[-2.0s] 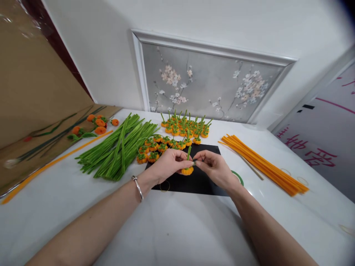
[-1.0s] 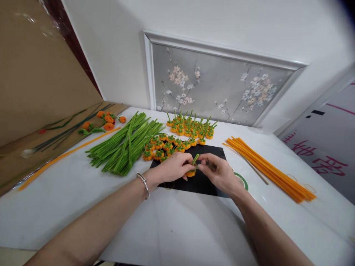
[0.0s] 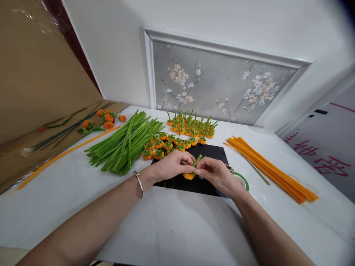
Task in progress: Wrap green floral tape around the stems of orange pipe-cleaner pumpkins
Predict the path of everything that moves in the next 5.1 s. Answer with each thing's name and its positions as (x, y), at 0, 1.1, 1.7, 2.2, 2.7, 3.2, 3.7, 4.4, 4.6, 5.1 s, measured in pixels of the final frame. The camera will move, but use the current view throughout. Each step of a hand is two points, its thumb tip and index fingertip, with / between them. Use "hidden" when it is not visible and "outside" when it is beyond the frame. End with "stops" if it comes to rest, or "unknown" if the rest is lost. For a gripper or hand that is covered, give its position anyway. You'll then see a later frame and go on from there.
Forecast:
orange pipe-cleaner pumpkin with green stem: (189, 174) (191, 175) (189, 167) (191, 167) (192, 173) (191, 174) (192, 175) (190, 176) (190, 178) (192, 179)
strip of green floral tape: (195, 171) (195, 170) (195, 168) (196, 167) (200, 168) (198, 168) (200, 168) (199, 169) (204, 175) (206, 171)
left hand: (198, 171)/(192, 174) (199, 164)/(190, 176) (196, 174)/(196, 169) (202, 173)/(198, 172) (202, 170)/(195, 172) (200, 169)/(194, 172) (202, 170)/(190, 169) (200, 172)/(188, 173) (198, 176)/(189, 178) (196, 174)/(191, 180)
right hand: (195, 170)/(198, 172) (196, 170)/(197, 171) (201, 168)/(197, 170) (200, 167)/(201, 165) (202, 168)/(201, 165) (202, 168)/(200, 165) (205, 167)/(203, 165) (203, 166)/(202, 162) (203, 165)/(200, 156) (195, 170)/(195, 173)

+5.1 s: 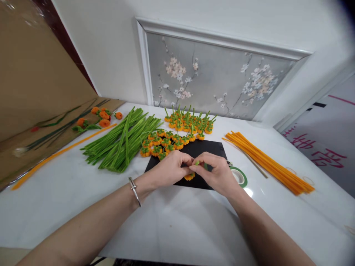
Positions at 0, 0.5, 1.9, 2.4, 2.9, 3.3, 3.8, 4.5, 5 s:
orange pipe-cleaner pumpkin with green stem: (190, 175) (190, 177) (191, 163) (190, 160) (193, 173) (190, 173) stops
strip of green floral tape: (204, 167) (208, 170) (215, 169) (214, 169) (215, 167) (214, 166) (212, 165) (199, 173) (194, 168)
left hand: (194, 170)/(189, 176) (196, 173)/(189, 174) (204, 174)/(200, 159) (195, 164)/(197, 166) (201, 166)/(202, 164) (198, 174)/(194, 171) (197, 171)/(191, 172) (195, 173)/(193, 177) (196, 171)/(191, 173)
right hand: (192, 166)/(193, 169) (192, 173)/(196, 167) (200, 163)/(199, 169) (200, 161)/(199, 167) (200, 165)/(198, 168) (196, 165)/(197, 169) (201, 166)/(198, 161) (194, 163)/(198, 169) (195, 169)/(195, 164)

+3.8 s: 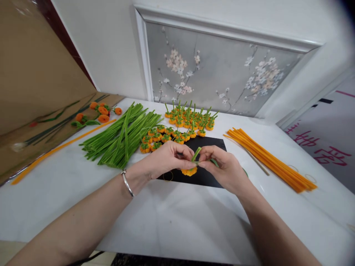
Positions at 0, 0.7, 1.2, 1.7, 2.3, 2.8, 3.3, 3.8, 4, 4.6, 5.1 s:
strip of green floral tape: (213, 161) (200, 170) (194, 165) (195, 167) (195, 162) (194, 163) (196, 161) (196, 161) (195, 161) (198, 163) (193, 166)
right hand: (201, 163)/(198, 157) (195, 160)/(199, 166) (195, 165)/(196, 161) (196, 166)/(195, 169) (199, 160)/(196, 163) (197, 161)/(194, 164) (197, 159)/(195, 162) (199, 159)/(196, 150) (199, 160)/(196, 152) (200, 159)/(194, 147) (193, 159)/(194, 164)

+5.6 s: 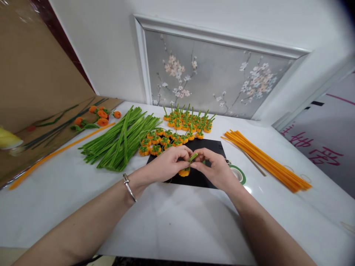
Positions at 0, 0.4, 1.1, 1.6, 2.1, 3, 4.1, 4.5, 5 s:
strip of green floral tape: (190, 165) (191, 165) (211, 160) (213, 161) (214, 162) (213, 160) (193, 167) (194, 167) (203, 167)
left hand: (192, 163)/(184, 169) (195, 165)/(187, 170) (199, 164)/(193, 167) (199, 164)/(194, 168) (203, 161)/(196, 163) (198, 161)/(187, 166) (199, 166)/(185, 172) (199, 166)/(188, 174) (202, 163)/(198, 161)
right hand: (192, 164)/(192, 159) (193, 163)/(193, 163) (196, 158)/(196, 159) (198, 160)/(194, 158) (199, 159)/(198, 165) (199, 160)/(195, 150) (193, 165)/(193, 159) (196, 165)/(195, 165) (200, 160)/(201, 163)

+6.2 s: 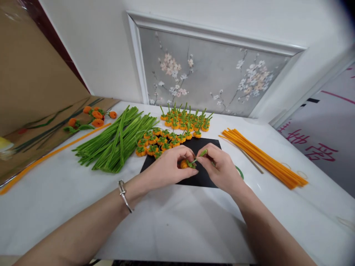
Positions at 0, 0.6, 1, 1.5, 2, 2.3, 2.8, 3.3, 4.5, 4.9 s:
orange pipe-cleaner pumpkin with green stem: (187, 164) (185, 173) (181, 171) (181, 171) (182, 172) (182, 173) (186, 172) (183, 175) stops
strip of green floral tape: (195, 160) (194, 162) (193, 163) (194, 161) (193, 162) (193, 163) (195, 161) (194, 163) (212, 164) (213, 164)
left hand: (199, 173)/(193, 166) (198, 168)/(194, 158) (193, 165)/(190, 154) (194, 162)/(192, 154) (194, 161)/(193, 153) (195, 162)/(195, 152) (198, 164)/(195, 164) (195, 165)/(190, 170) (194, 165)/(190, 170) (194, 165)/(191, 172)
right hand: (200, 156)/(200, 163) (195, 161)/(195, 166) (196, 163)/(193, 159) (198, 161)/(194, 152) (199, 161)/(193, 151) (196, 161)/(191, 154) (197, 158)/(196, 162) (197, 162)/(192, 157) (199, 161)/(191, 153) (199, 161)/(191, 152)

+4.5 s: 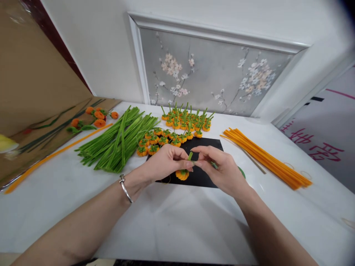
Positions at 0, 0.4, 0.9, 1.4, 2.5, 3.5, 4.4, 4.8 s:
strip of green floral tape: (213, 164) (214, 164) (212, 163) (214, 163) (199, 168) (194, 162) hidden hidden
left hand: (195, 165)/(191, 170) (195, 165)/(192, 172) (197, 166)/(197, 177) (197, 164)/(197, 167) (192, 161)/(192, 168) (197, 168)/(196, 162) (195, 168)/(197, 160) (197, 172)/(193, 164)
right hand: (199, 161)/(192, 152) (199, 161)/(192, 151) (198, 162)/(190, 159) (199, 160)/(197, 163) (198, 159)/(195, 163) (198, 159)/(197, 164) (199, 160)/(194, 167) (196, 163)/(190, 166)

